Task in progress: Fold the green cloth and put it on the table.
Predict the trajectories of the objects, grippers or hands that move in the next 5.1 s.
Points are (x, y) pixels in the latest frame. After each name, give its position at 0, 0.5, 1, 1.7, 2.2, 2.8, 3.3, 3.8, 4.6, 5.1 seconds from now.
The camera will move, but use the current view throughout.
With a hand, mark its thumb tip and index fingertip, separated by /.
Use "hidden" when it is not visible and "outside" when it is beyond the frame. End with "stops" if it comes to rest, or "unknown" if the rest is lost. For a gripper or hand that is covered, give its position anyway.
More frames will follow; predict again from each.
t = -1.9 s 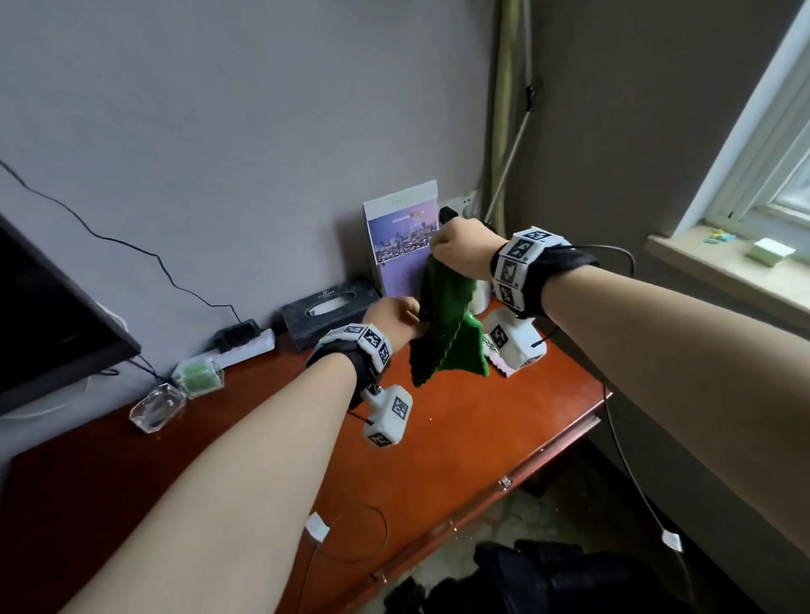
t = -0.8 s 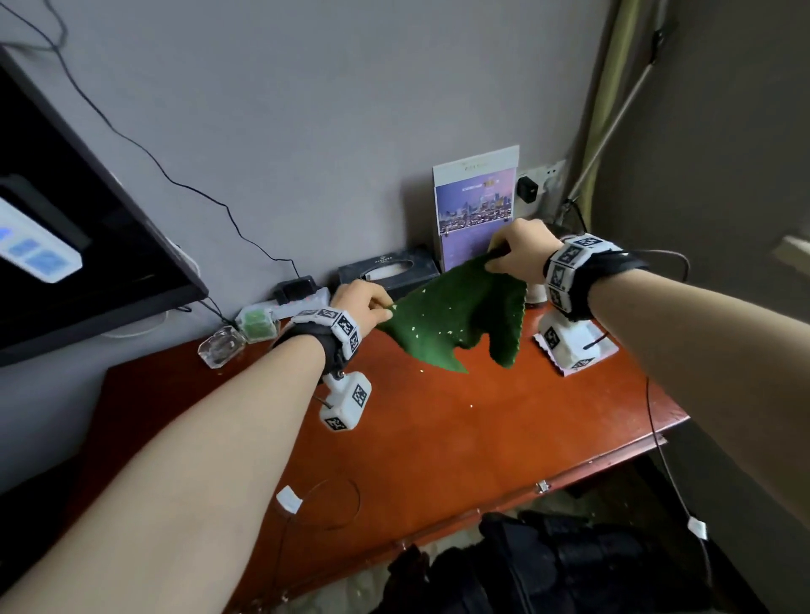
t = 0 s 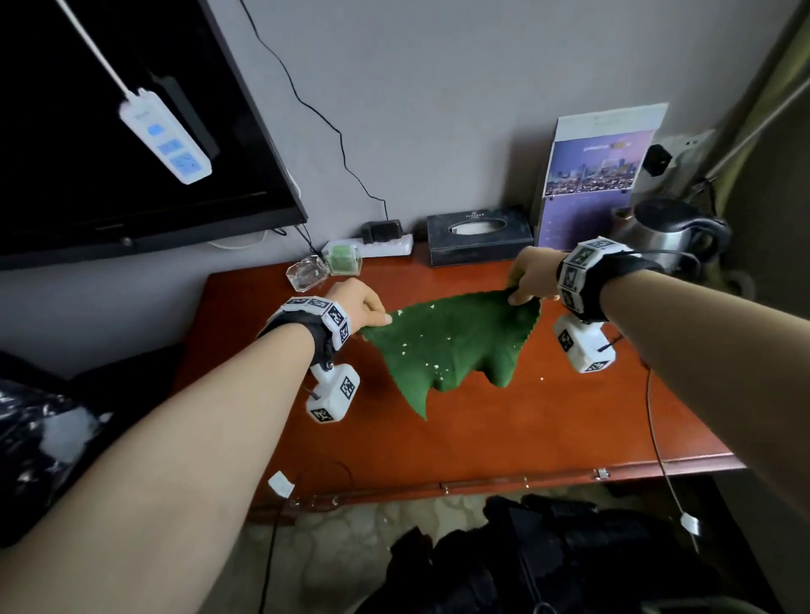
green cloth: (453, 339) (413, 364) (402, 337) (414, 332) (418, 330) (394, 306) (374, 304) (402, 267) (420, 359) (425, 373)
left hand: (390, 320)/(383, 321) (341, 353)/(346, 349) (345, 322)/(346, 321) (408, 297)/(412, 274) (428, 290)/(418, 288) (380, 258)/(358, 259) (327, 256)/(324, 265) (339, 246)/(337, 245) (370, 391)/(370, 388) (372, 383)/(372, 383)
right hand: (514, 300)/(512, 293) (465, 330)/(467, 316) (450, 298)/(449, 300) (425, 287)/(423, 287) (437, 291)/(437, 273) (426, 321)/(430, 314) (445, 283)/(446, 277) (459, 241)/(456, 234) (482, 382)/(476, 375) (478, 376)/(477, 366)

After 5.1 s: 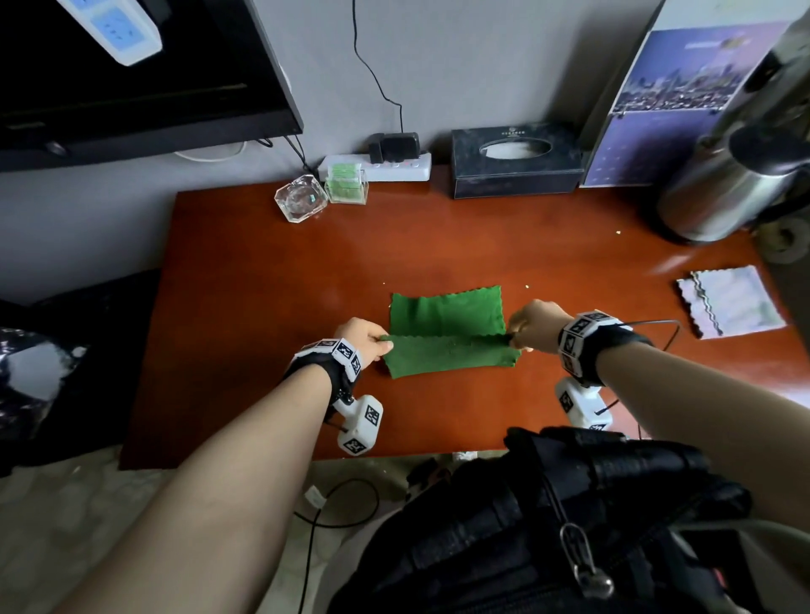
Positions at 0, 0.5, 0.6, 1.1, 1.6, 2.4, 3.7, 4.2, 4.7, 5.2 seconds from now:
green cloth: (449, 334) (447, 321) (448, 321) (449, 323) (449, 323) (450, 322) (449, 297) (444, 228) (448, 313) (445, 337)
left hand: (387, 344)/(387, 343) (386, 307)/(389, 308) (388, 304)/(392, 305) (394, 302)/(395, 288) (398, 301)/(396, 297) (395, 300)/(400, 288) (454, 266)/(457, 259) (416, 207)/(427, 195) (421, 329)/(425, 318) (418, 373)/(427, 366)
right hand: (512, 342)/(509, 329) (500, 296)/(496, 290) (499, 293)/(494, 290) (497, 295)/(494, 289) (495, 295)/(492, 289) (497, 295)/(494, 290) (490, 299)/(491, 290) (491, 211)/(479, 206) (483, 329)/(477, 319) (486, 378)/(476, 367)

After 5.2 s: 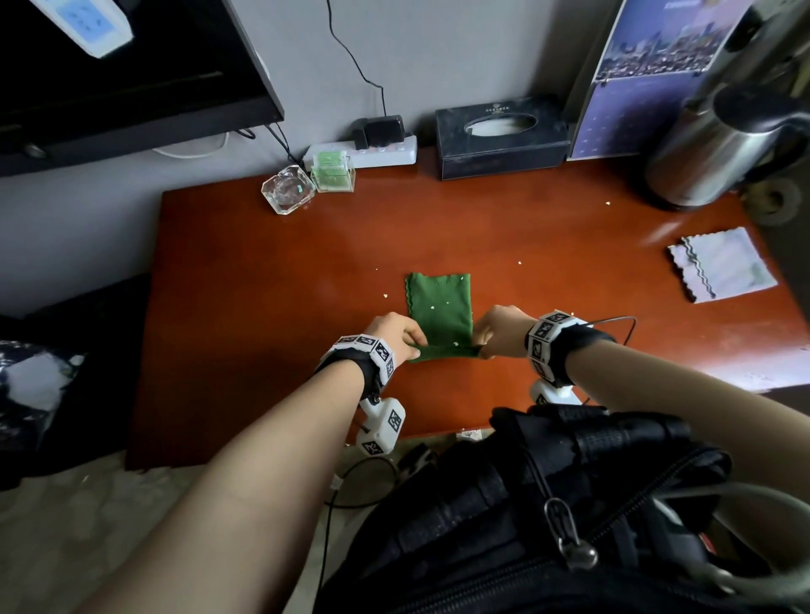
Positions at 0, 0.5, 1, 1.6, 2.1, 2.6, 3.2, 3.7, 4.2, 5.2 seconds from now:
green cloth: (440, 317) (443, 296) (442, 292) (443, 295) (439, 293) (430, 265) (411, 331) (416, 318) (413, 348) (92, 352)
left hand: (415, 354)/(424, 347) (416, 290)/(423, 283) (416, 280)/(422, 275) (425, 285)/(421, 275) (415, 288)/(416, 274) (411, 259)/(406, 234) (431, 303)/(403, 310) (420, 268)/(416, 271) (393, 318)/(399, 298) (86, 329)/(93, 339)
right hand: (483, 355)/(472, 344) (477, 286)/(471, 283) (468, 278)/(468, 276) (464, 281)/(464, 275) (459, 279)/(461, 272) (434, 243)/(425, 234) (424, 282)/(429, 266) (457, 267)/(453, 299) (435, 306)/(442, 310) (165, 321)/(169, 313)

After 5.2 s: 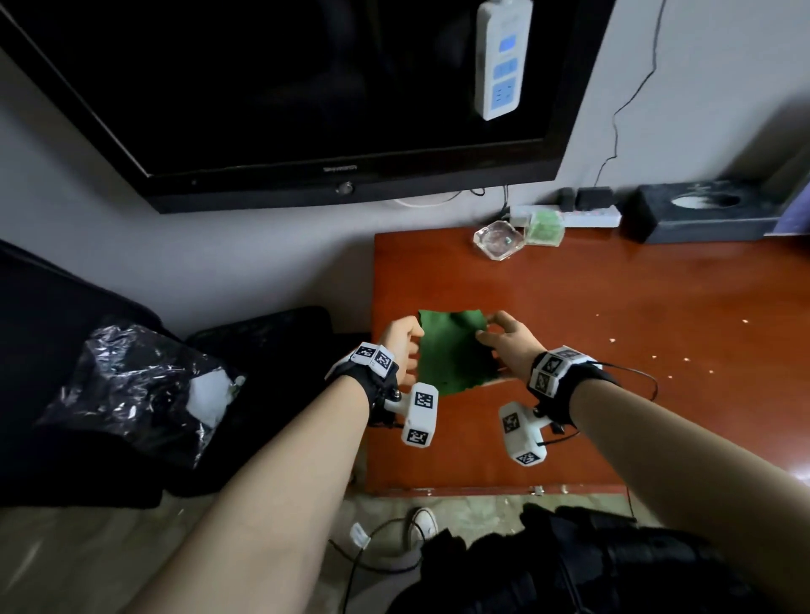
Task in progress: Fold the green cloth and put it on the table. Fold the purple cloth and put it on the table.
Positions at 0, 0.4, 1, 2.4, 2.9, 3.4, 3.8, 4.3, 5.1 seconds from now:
green cloth: (454, 351) (402, 362) (392, 327) (393, 323) (405, 327) hidden hidden hidden hidden
left hand: (427, 332)/(419, 343) (384, 352)/(384, 362) (377, 319)/(381, 324) (370, 327)/(371, 340) unknown
right hand: (475, 335)/(477, 328) (431, 361)/(430, 351) (414, 332)/(412, 324) (427, 320)/(421, 317) (459, 297)/(455, 303) (703, 255)/(688, 261) outside outside outside

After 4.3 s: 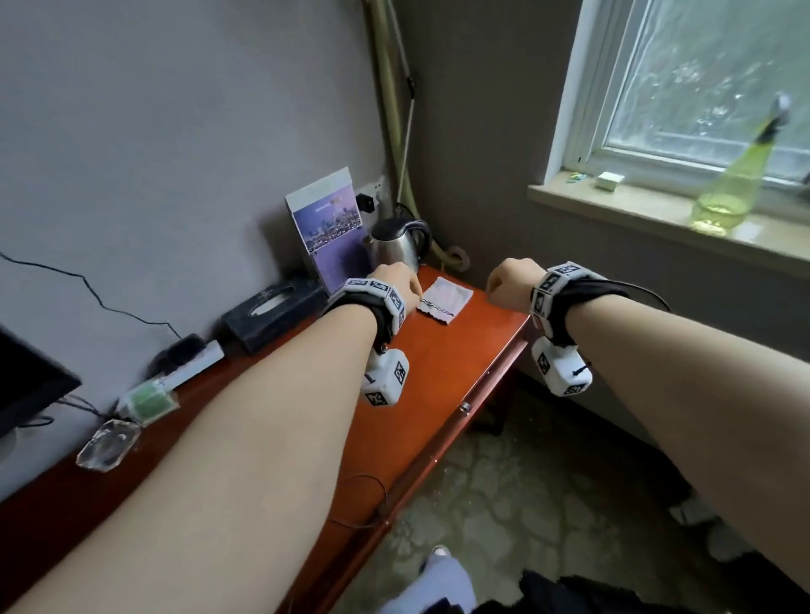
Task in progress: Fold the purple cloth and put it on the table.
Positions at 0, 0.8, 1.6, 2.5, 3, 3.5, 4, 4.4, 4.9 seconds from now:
purple cloth with pale green underside: (444, 300) (444, 300) (444, 297) (447, 286) (450, 267) (454, 259) (453, 266) (456, 274) (454, 301)
left hand: (413, 296)/(425, 302) (429, 289)/(437, 289) (434, 301)/(438, 298) (443, 256)/(446, 258) (446, 236)/(448, 236) (429, 232)/(432, 235) (421, 240)/(420, 240) (417, 257)/(417, 259) (411, 279)/(415, 281)
right hand: (495, 292)/(490, 297) (467, 286)/(465, 293) (446, 303)/(446, 309) (459, 260)/(466, 263) (462, 242)/(460, 251) (465, 234)/(465, 240) (465, 236)/(472, 244) (463, 251)/(473, 250) (465, 268)/(468, 263)

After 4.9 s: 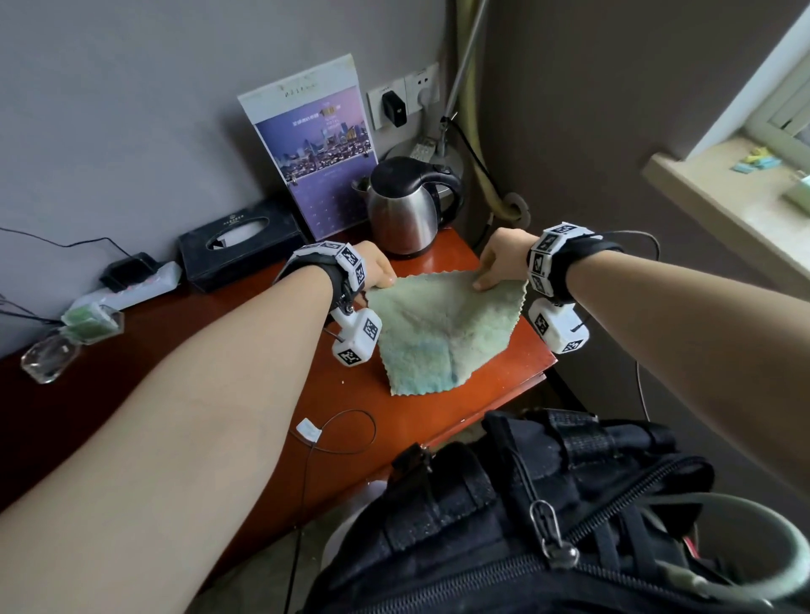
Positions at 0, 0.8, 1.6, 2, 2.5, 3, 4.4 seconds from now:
purple cloth with pale green underside: (443, 327) (435, 319) (435, 331) (436, 333) (435, 332) (458, 334) (454, 243)
left hand: (390, 281)/(392, 287) (383, 292)/(388, 290) (384, 348)/(400, 351) (390, 362)/(403, 363) (392, 352)/(404, 359) (463, 289)/(467, 283) (424, 212)/(433, 205)
right hand: (473, 288)/(485, 277) (488, 270)/(476, 273) (502, 331)/(483, 331) (503, 339)/(486, 341) (497, 342)/(483, 341) (502, 323)/(494, 320) (479, 224)/(485, 217)

